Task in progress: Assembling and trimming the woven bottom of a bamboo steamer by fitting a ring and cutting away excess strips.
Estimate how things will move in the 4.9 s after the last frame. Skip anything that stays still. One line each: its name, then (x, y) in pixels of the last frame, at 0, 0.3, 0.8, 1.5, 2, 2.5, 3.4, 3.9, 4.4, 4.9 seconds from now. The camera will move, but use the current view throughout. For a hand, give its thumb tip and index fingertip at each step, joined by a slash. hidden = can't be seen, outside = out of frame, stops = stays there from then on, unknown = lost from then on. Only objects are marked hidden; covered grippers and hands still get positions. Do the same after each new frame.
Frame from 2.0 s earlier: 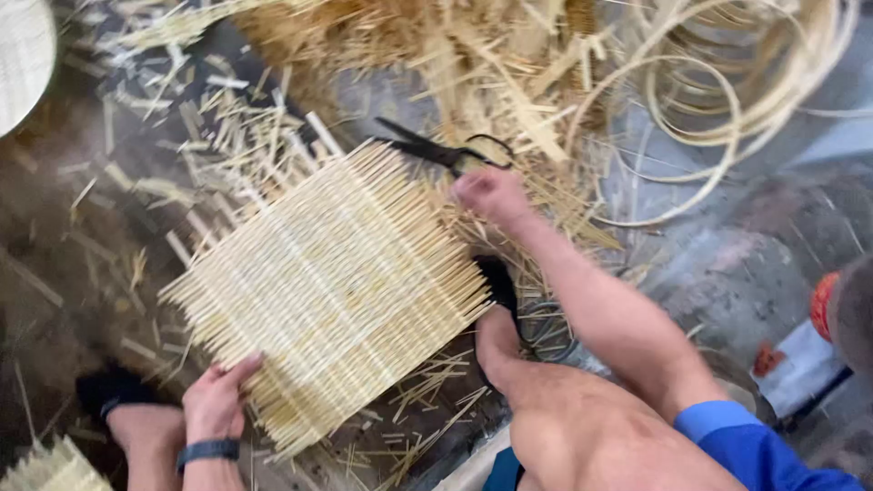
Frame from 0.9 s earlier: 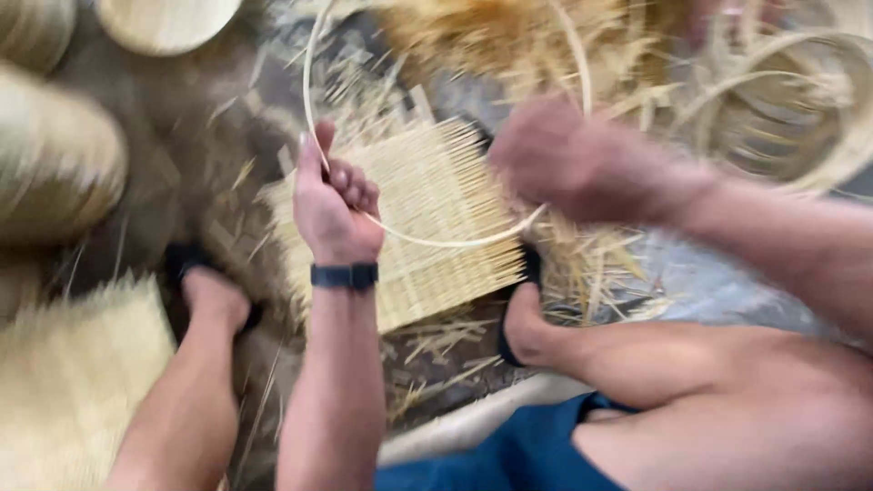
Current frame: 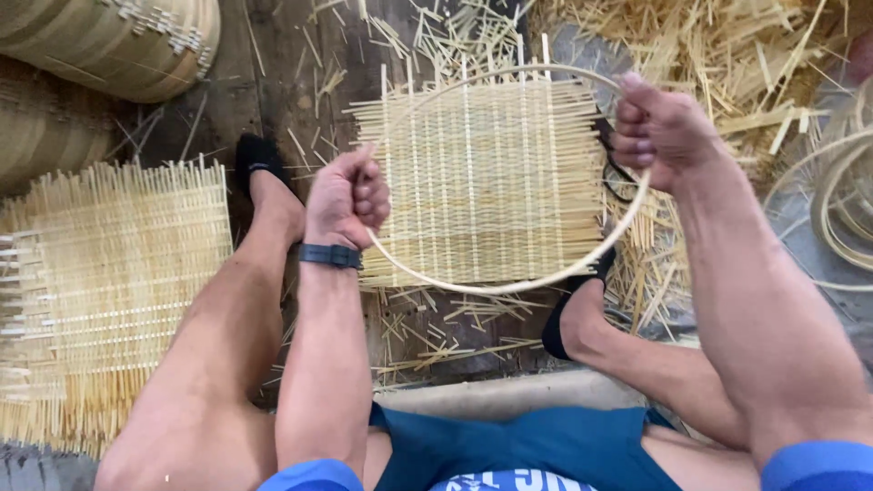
bamboo ring: (505, 179) (452, 114) (469, 177) (488, 147) (458, 131) (483, 187) (475, 195) (473, 193) (478, 201) (481, 192)
left hand: (361, 143)/(366, 170) (410, 129)/(433, 149) (456, 134)/(408, 91) (341, 139)/(372, 152) (323, 151)/(343, 169) (359, 171)/(374, 191) (383, 195)/(377, 189) (388, 194)/(380, 191) (394, 206)/(389, 203) (441, 137)/(426, 129)
right hand: (631, 80)/(638, 119) (581, 98)/(546, 103) (503, 199)/(492, 198) (622, 115)/(611, 94) (588, 146)/(573, 186) (589, 123)/(576, 154) (561, 179)/(565, 173) (559, 184)/(566, 177) (562, 188)/(568, 182) (476, 265)/(468, 211)

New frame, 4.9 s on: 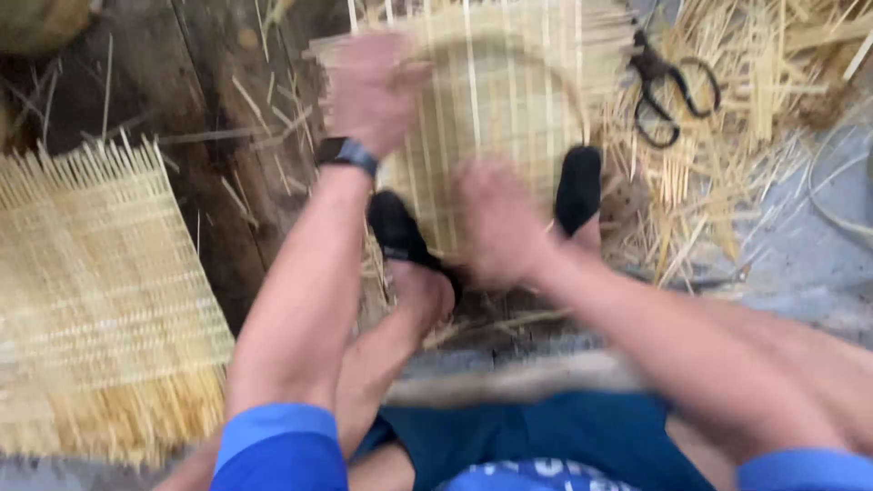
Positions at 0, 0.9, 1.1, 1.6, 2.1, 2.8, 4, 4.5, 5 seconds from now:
black scissors: (655, 72) (655, 72) (655, 72) (655, 72) (655, 72) (655, 72) (631, 114) (599, 129) (578, 112)
bamboo ring: (480, 143) (479, 153) (473, 157) (472, 147) (466, 146) (471, 136) (481, 150) (471, 128) (487, 133)
dark round wooden mold: hidden hidden hidden hidden hidden hidden (481, 150) (471, 128) (487, 133)
left hand: (425, 77)/(405, 66) (453, 40)/(437, 70) (448, 42)/(430, 70) (392, 52)/(381, 60) (332, 83)/(334, 94) (334, 128)/(356, 152) (482, 210)/(516, 101) (536, 138)/(470, 71) (530, 166)/(503, 78)
right hand: (476, 237)/(463, 172) (476, 47)/(477, 51) (521, 52)/(505, 50) (517, 24)/(523, 71) (611, 16)/(602, 25) (583, 108)/(587, 129) (643, 148)/(667, 123) (594, 148)/(632, 142) (603, 132)/(630, 115)

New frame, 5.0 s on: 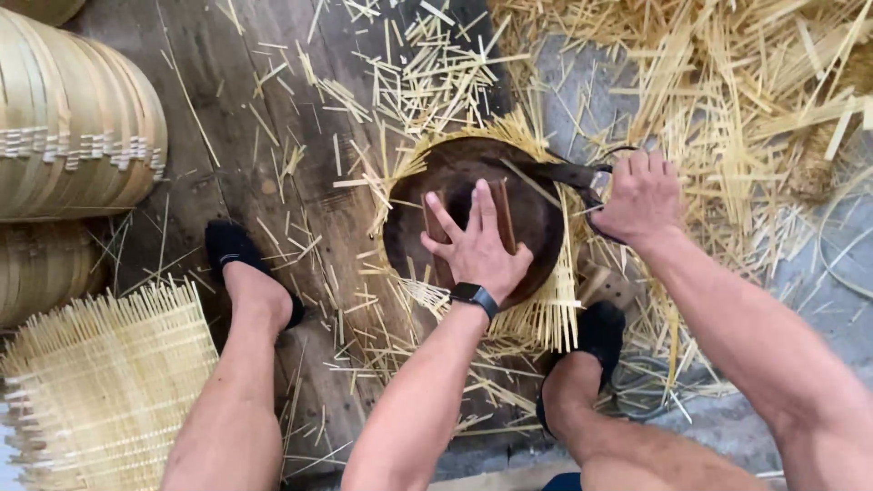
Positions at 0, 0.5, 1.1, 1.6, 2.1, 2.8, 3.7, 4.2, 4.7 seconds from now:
black scissors: (580, 177) (598, 180) (598, 186) (589, 190) (568, 187) (568, 182) (565, 188) (569, 173) (558, 184)
woven bamboo mat: (477, 229) (479, 228) (482, 243) (484, 245) (472, 255) (465, 255) (474, 249) stops
bamboo ring: (475, 228) (480, 225) (483, 241) (490, 244) (478, 255) (470, 258) (477, 256) (471, 246) (471, 250)
dark round wooden mold: (475, 228) (480, 225) (483, 241) (490, 244) (478, 255) (470, 258) (477, 256) (471, 246) (471, 250)
left hand: (523, 250)/(480, 179) (510, 276)/(507, 194) (533, 235)/(462, 183) (534, 246)/(511, 201) (533, 253)/(518, 234) (516, 256)/(458, 210) (503, 297)/(506, 217) (506, 242)/(472, 194) (521, 252)/(505, 226)
right hand: (608, 195)/(632, 176) (604, 182)/(643, 190) (624, 185)/(648, 202) (589, 192)/(631, 184) (590, 192)/(616, 180) (571, 198)/(610, 189) (596, 183)/(606, 169) (576, 208)/(612, 174) (583, 203)/(609, 187)

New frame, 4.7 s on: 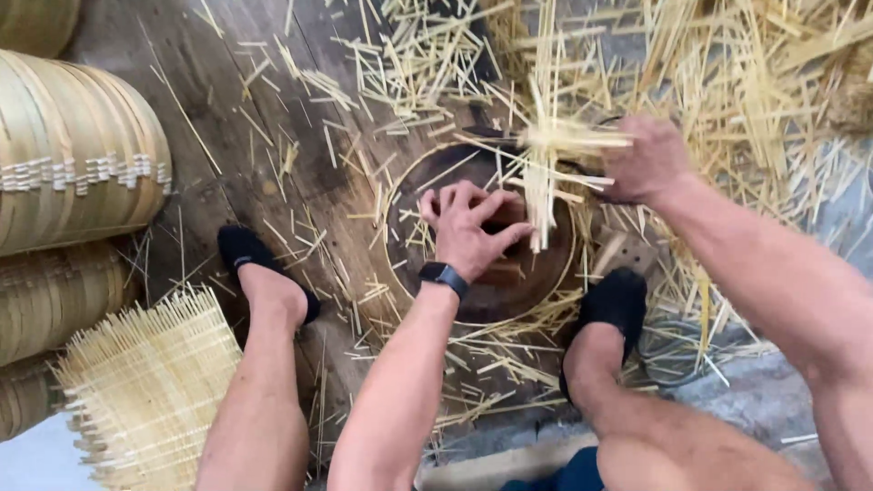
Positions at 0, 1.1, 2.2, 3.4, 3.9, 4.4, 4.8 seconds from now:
black scissors: (562, 153) (715, 100) (653, 124) stops
woven bamboo mat: (477, 232) (496, 247) (494, 243) (470, 216) (368, 169) (428, 159) (356, 216)
bamboo ring: (477, 232) (496, 247) (494, 243) (470, 216) (366, 166) (422, 154) (356, 216)
dark round wooden mold: (477, 232) (495, 247) (495, 241) (476, 209) (415, 207) (449, 199) (575, 284)
left hand: (530, 230)/(510, 203) (483, 149)/(470, 147) (407, 234)/(401, 237) (457, 284)/(435, 278) (326, 259)/(321, 210) (352, 213)/(367, 182) (300, 289)/(312, 268)
right hand: (599, 167)/(626, 146) (682, 170)/(754, 118) (581, 250)/(592, 252) (561, 216)/(593, 209) (413, 237)/(436, 208) (442, 245)/(448, 208) (582, 251)/(568, 207)

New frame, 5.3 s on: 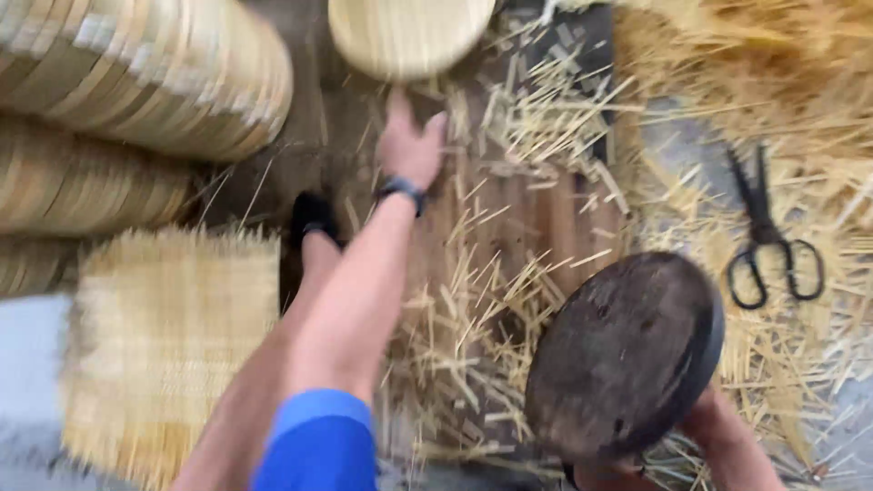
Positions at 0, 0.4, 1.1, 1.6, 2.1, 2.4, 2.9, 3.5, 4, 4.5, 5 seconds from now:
dark round wooden mold: (625, 355) (577, 227) (572, 260) (572, 260) hidden hidden hidden hidden hidden hidden hidden
woven bamboo mat: (170, 348) (170, 348) (209, 340) (188, 279) (536, 249) (550, 249) (531, 262) (529, 274) (552, 261) stops
bamboo ring: hidden hidden hidden hidden hidden hidden hidden outside outside outside (642, 267)
left hand: (440, 117)/(401, 97) (477, 270)/(499, 250) (335, 314)/(289, 272) (231, 286)/(232, 280) (527, 358)/(559, 332) (457, 260)/(429, 240) (452, 271)/(447, 261) (456, 282)/(397, 247) (460, 250)/(405, 221) (554, 274)/(531, 215) (476, 194)/(505, 201)
right hand: (645, 289)/(629, 264) (637, 266)/(603, 236) (649, 343)/(642, 352) (638, 338)/(644, 360) (673, 247)/(657, 254) (646, 275)/(650, 258) (641, 284)/(655, 272) outside (858, 459)/(867, 445) outside (809, 150)/(770, 174)

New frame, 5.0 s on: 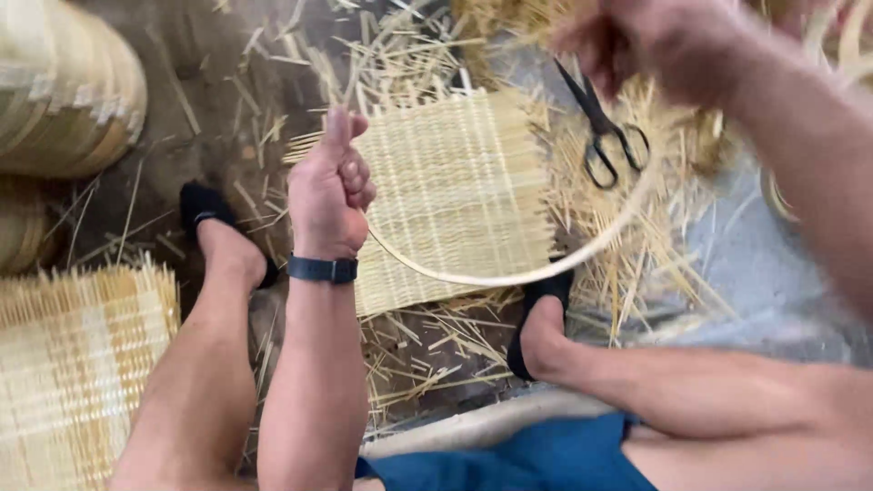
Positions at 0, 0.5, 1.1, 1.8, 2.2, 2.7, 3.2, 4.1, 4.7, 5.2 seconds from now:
bamboo ring: (498, 143) (448, 163) (417, 126) (428, 193) (428, 192) (435, 203) (429, 198) (443, 207) (440, 209) (435, 221)
left hand: (339, 112)/(370, 125) (296, 142)/(315, 162) (297, 175)/(318, 196) (345, 225)/(334, 216) (346, 226)/(335, 219) (353, 229)/(342, 222) (351, 235)/(342, 233) (416, 127)/(415, 123) (409, 125)/(393, 145) (364, 152)/(356, 188)
right hand: (577, 4)/(561, 41) (540, 86)/(540, 134) (557, 94)/(520, 114) (511, 174)/(512, 161) (509, 173)/(511, 167) (511, 181)/(517, 174) (512, 183)/(517, 175) (443, 145)/(434, 125) (459, 130)/(472, 159) (464, 130)/(474, 158)

